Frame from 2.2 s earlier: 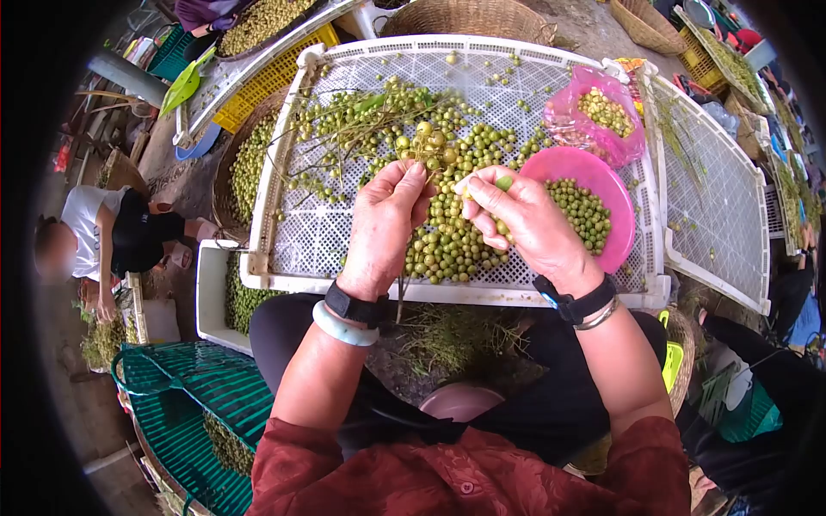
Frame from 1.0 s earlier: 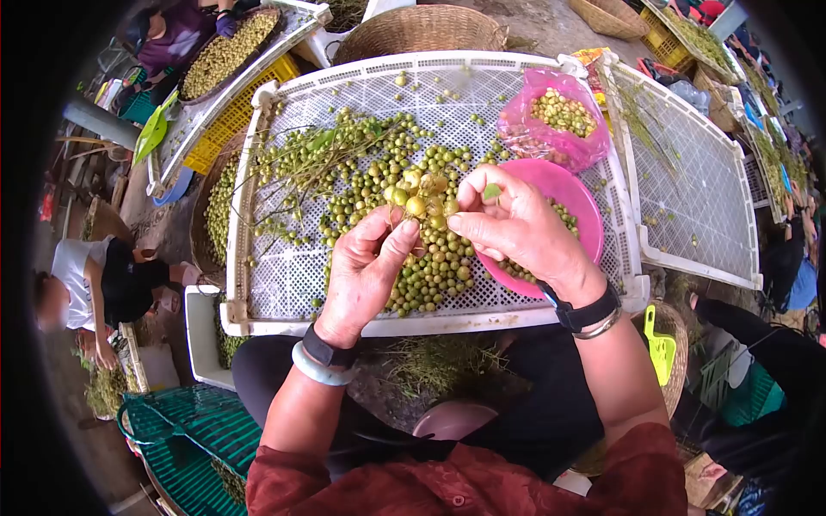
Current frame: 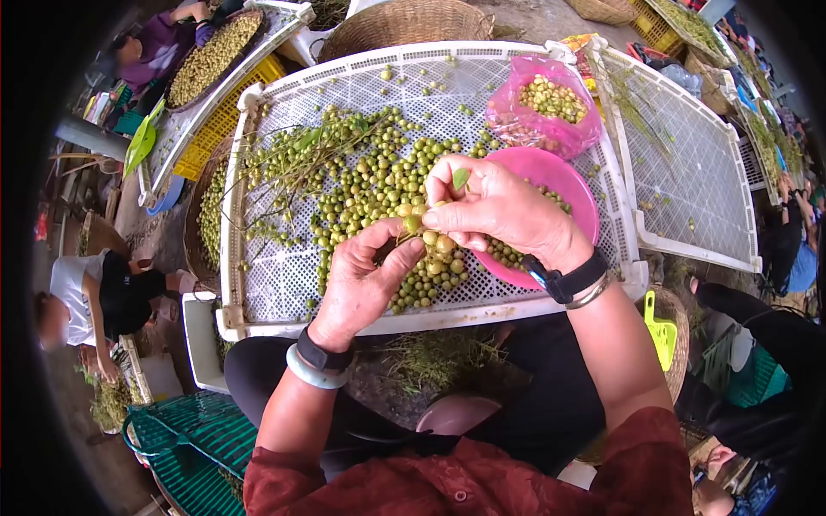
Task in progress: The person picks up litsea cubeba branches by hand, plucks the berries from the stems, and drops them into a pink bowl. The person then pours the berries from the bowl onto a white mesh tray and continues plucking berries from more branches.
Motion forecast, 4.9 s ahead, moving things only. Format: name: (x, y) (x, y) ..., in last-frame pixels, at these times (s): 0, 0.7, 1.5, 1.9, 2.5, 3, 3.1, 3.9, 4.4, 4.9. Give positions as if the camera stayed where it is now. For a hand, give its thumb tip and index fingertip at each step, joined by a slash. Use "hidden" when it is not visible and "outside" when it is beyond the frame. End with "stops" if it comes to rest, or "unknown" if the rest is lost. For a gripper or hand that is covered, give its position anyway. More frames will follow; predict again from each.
branch with yellowish berries: (419, 226) (379, 184) (362, 193) (355, 184) (355, 180) (342, 173) (336, 170) (394, 192) (393, 202) (384, 197)
left hand: (419, 246)/(421, 235) (362, 196)/(381, 199) (363, 215)/(359, 214) (344, 199)/(357, 204) (361, 203)/(368, 204) (342, 187)/(355, 188) (337, 186)/(351, 185) (403, 227)/(386, 192) (399, 214)/(387, 191) (408, 222)/(409, 200)
right hand: (431, 215)/(440, 205) (547, 68)/(547, 65) (403, 207)/(408, 199) (407, 186)/(398, 198) (393, 184)/(399, 203) (478, 156)/(457, 167) (499, 153)/(488, 159) (455, 145)/(400, 174) (421, 222)/(417, 212) (425, 229)/(421, 221)

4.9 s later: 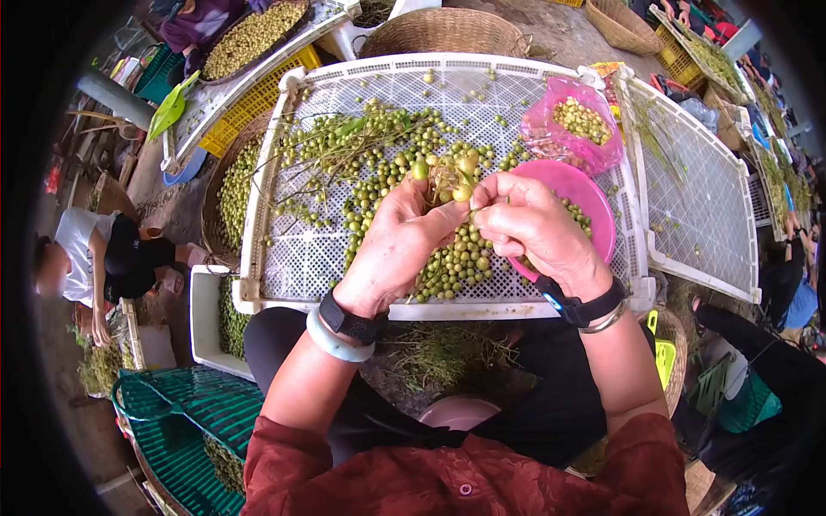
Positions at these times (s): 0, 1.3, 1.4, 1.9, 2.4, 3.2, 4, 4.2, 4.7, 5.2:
branch with yellowish berries: (445, 181) (467, 207) (472, 218) (475, 214) (439, 167) (450, 181) (461, 176) (449, 171) (447, 187) (400, 228)
left hand: (465, 205)/(465, 188) (473, 222)/(476, 226) (476, 227)/(477, 229) (464, 214)/(467, 231) (475, 206)/(446, 147) (455, 198)/(452, 171) (455, 196)/(437, 143) (451, 183)/(444, 142) (455, 202)/(435, 182) (394, 226)/(397, 242)
right hand: (480, 213)/(476, 206) (481, 196)/(468, 181) (470, 214)/(459, 207) (538, 179)/(538, 181) (474, 192)/(467, 204) (525, 198)/(524, 189) (484, 201)/(487, 196) (546, 214)/(540, 204) (456, 187)/(458, 183) (433, 188)/(431, 187)

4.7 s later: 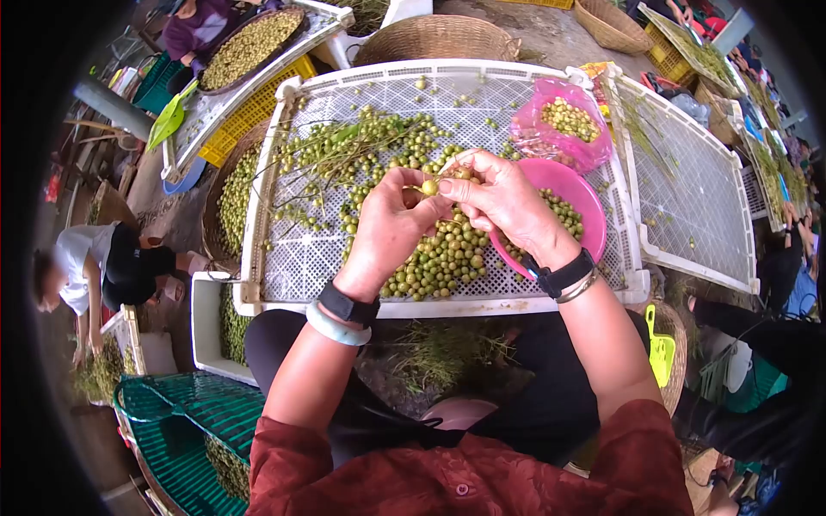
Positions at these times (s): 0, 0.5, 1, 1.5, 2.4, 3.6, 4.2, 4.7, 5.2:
branch with yellowish berries: (436, 184) (393, 224) (396, 255) (382, 251) (381, 229) (376, 247) (345, 230) (368, 248) (367, 278)
left hand: (444, 198)/(426, 181) (387, 223)/(390, 238) (382, 252)/(393, 259) (383, 237)/(391, 249) (373, 229)/(376, 244) (378, 241)/(380, 265) (342, 222)/(352, 234) (363, 233)/(372, 248) (361, 248)/(366, 261)
right hand: (444, 183)/(446, 180) (423, 186)/(421, 185) (400, 221)/(389, 230) (385, 231)/(379, 228) (398, 216)/(396, 209) (380, 238)/(389, 230) (394, 186)/(395, 180) (368, 203)/(370, 209) (375, 255)/(379, 249)

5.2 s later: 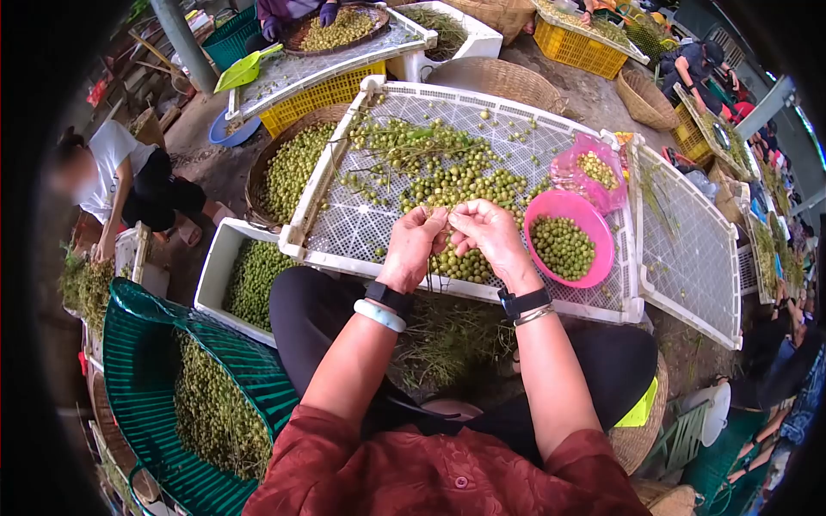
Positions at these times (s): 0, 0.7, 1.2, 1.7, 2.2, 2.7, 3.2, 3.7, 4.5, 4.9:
long-stemmed branch with green berries: hidden hidden (439, 139) (456, 166) (461, 196) (533, 155) (526, 142) (522, 146) (506, 172) (481, 181)
leafy branch with green berries: (414, 146) (414, 146) (423, 138) (443, 168) (428, 197) (380, 159) (384, 165) stops
left hand: (443, 207)/(442, 219) (465, 307)/(460, 289) (431, 151)/(426, 150) (433, 182)/(435, 178) (410, 198)/(400, 206) (350, 162)/(348, 171) (488, 214)/(443, 240) (502, 187)/(494, 206) (497, 179)/(501, 184) (480, 200)/(481, 196)
right hand: (454, 214)/(454, 212) (474, 211)/(477, 206) (475, 192)/(471, 194) (479, 159)/(455, 184) (481, 206)/(481, 214) (528, 168)/(525, 174) (525, 153)/(521, 159) (520, 161)/(525, 161) (528, 155)/(527, 148) (489, 174)/(493, 169)

